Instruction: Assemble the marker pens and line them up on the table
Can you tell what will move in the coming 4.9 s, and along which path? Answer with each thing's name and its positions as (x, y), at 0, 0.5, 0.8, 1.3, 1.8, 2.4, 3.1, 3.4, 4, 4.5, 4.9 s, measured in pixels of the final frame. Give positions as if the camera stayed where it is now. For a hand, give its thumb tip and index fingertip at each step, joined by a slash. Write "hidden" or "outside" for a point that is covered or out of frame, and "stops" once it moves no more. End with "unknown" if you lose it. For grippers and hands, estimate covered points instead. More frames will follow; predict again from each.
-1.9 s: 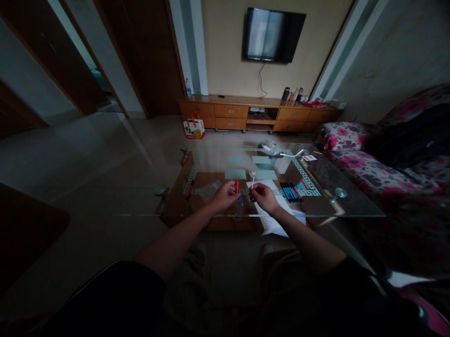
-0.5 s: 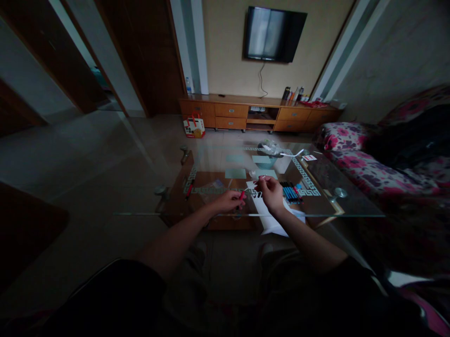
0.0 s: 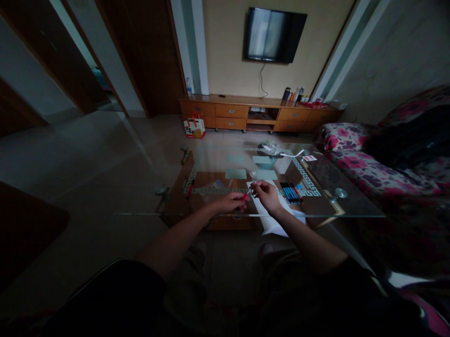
thin white ink refill: (250, 190) (247, 192) (247, 191) (247, 191) (246, 189) (241, 188) stops
left hand: (247, 203)/(250, 202) (249, 203)/(249, 203) (250, 203)/(248, 204) (250, 204)/(247, 205) (249, 206)/(248, 188) stops
right hand: (255, 184)/(253, 187) (249, 188)/(249, 193) (249, 190)/(249, 195) (247, 191)/(247, 196) (246, 193)/(245, 196) (262, 180)/(260, 184) (257, 198)/(253, 194) (257, 198)/(252, 193) (256, 198)/(253, 195) (252, 192)/(249, 188) (249, 194)/(247, 191)

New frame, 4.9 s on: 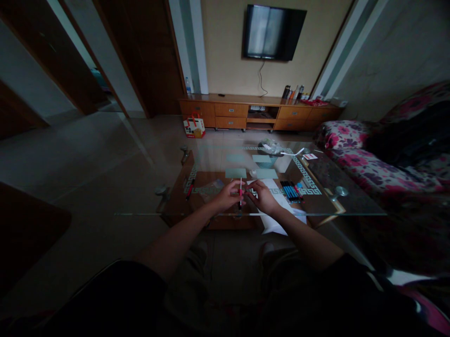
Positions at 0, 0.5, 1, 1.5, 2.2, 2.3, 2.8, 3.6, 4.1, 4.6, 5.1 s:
thin white ink refill: (240, 186) (241, 186) (244, 191) stops
left hand: (247, 198)/(245, 186) (245, 198)/(245, 186) (244, 206)/(247, 193) (243, 208)/(248, 195) (243, 208)/(248, 197) (242, 208)/(248, 198) (243, 208)/(247, 201) (247, 206)/(246, 202) (246, 205)/(246, 202) (245, 203)/(246, 198) (245, 202)/(245, 197)
right hand: (249, 193)/(247, 189) (248, 192)/(250, 191) (251, 186)/(253, 185) (251, 186)/(253, 183) (250, 188)/(251, 184) (250, 188)/(251, 184) (250, 189)/(252, 184) (248, 192)/(249, 186) (247, 192)/(247, 186) (262, 181)/(261, 180) (265, 186)/(263, 187)

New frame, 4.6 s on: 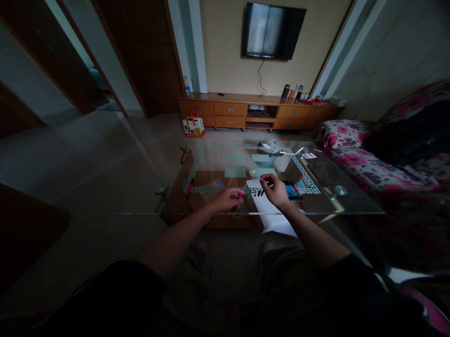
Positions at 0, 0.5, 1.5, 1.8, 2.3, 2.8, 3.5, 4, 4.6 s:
black pen barrel: (262, 193) (262, 193) (259, 184) (256, 184) (254, 184) (253, 186) (248, 191) stops
right hand: (262, 180)/(261, 179) (264, 184)/(262, 186) (263, 181)/(262, 180) (260, 180)/(259, 180) (259, 180)/(258, 180) (256, 183)/(256, 181) (252, 187)/(251, 185) (251, 188)/(249, 187) (250, 190)/(248, 188)

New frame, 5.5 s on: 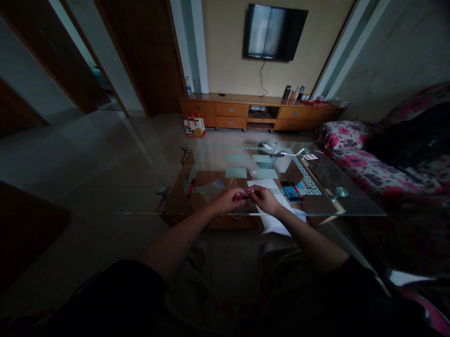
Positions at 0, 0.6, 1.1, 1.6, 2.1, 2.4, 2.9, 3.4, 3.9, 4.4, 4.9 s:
black pen barrel: (247, 196) (248, 195) (248, 196) (248, 195) (248, 196) (247, 197) (247, 197) (247, 195) (245, 193) (243, 189) (243, 188)
left hand: (244, 202)/(246, 197) (243, 198)/(243, 201) (243, 201)/(245, 196) (244, 199)/(244, 200) (243, 200)/(242, 201) (243, 200)/(239, 203) (244, 200)/(238, 204) (243, 199)/(238, 204) (241, 197)/(238, 201) (241, 193)/(239, 198) (240, 192)/(238, 196)
right hand: (249, 193)/(246, 193) (251, 195)/(248, 191) (249, 194)/(250, 197) (249, 198)/(248, 194) (248, 197)/(248, 195) (248, 195)/(250, 198) (248, 195)/(249, 197) (248, 195)/(249, 197) (251, 191)/(250, 191) (266, 182)/(264, 183) (266, 184)/(264, 184)

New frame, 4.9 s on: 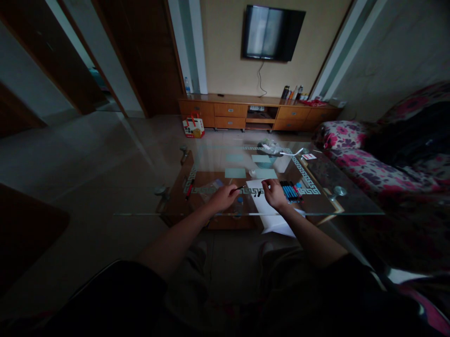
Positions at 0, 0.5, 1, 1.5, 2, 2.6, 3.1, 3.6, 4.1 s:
black pen cap: (259, 195) (260, 192) (261, 190) (251, 188) (250, 189) (250, 191) (249, 192) (248, 194) hidden
left hand: (240, 191)/(237, 196) (239, 193)/(239, 198) (237, 194)/(239, 197) (237, 195)/(239, 195) (237, 195)/(239, 196) (239, 196)/(242, 196) (240, 198)/(243, 195) (243, 201)/(246, 197) (245, 203)/(245, 200)
right hand: (265, 184)/(263, 184) (260, 195)/(258, 190) (261, 190)/(260, 189) (255, 187)/(254, 186) (254, 188)/(253, 187) (253, 190)/(251, 189) (251, 192)/(249, 191) (248, 195)/(247, 191) (247, 196)/(245, 191)

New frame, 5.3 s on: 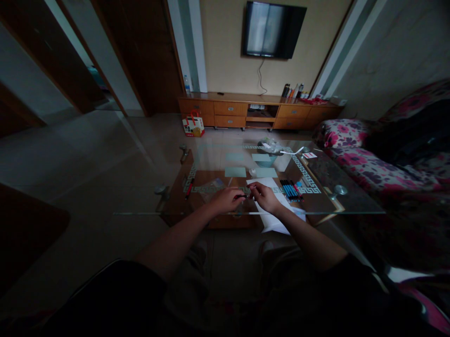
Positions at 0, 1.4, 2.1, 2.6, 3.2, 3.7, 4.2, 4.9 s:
right hand: (252, 188)/(249, 189) (248, 195)/(247, 196) (246, 197)/(246, 197) (246, 196)/(246, 198) (260, 187)/(259, 185) (257, 196)/(256, 194) (253, 191)/(252, 190) (251, 190)/(250, 189)

